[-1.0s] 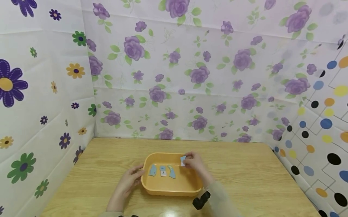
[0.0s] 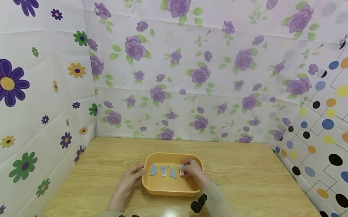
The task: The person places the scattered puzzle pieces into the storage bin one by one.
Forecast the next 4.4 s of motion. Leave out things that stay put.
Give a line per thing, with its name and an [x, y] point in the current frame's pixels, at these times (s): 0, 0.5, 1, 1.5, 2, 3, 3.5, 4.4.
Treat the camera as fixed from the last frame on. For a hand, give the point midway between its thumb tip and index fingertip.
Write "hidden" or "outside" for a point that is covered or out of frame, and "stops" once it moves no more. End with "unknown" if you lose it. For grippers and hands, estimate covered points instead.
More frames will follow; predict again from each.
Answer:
right hand: [180, 166] [181, 168] [183, 168] [181, 160] [191, 154] [209, 168] [209, 177] [208, 182]

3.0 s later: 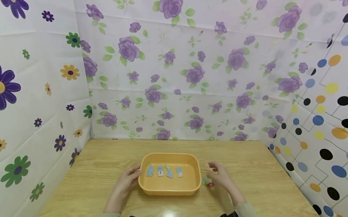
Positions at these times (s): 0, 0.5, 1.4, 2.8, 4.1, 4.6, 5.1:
green, blue and red puzzle piece: [208, 182] [208, 182] [207, 182] [211, 177] [199, 158] [179, 156] [159, 164]
right hand: [205, 167] [205, 176] [205, 181] [208, 175] [197, 156] [177, 153] [158, 162]

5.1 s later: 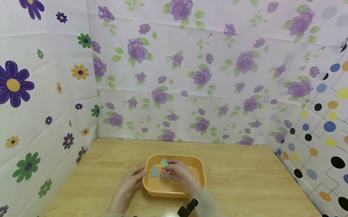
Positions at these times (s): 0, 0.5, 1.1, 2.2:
green, blue and red puzzle piece: [165, 166] [157, 179] [157, 188] [158, 188]
right hand: [164, 163] [156, 175] [155, 184] [160, 179]

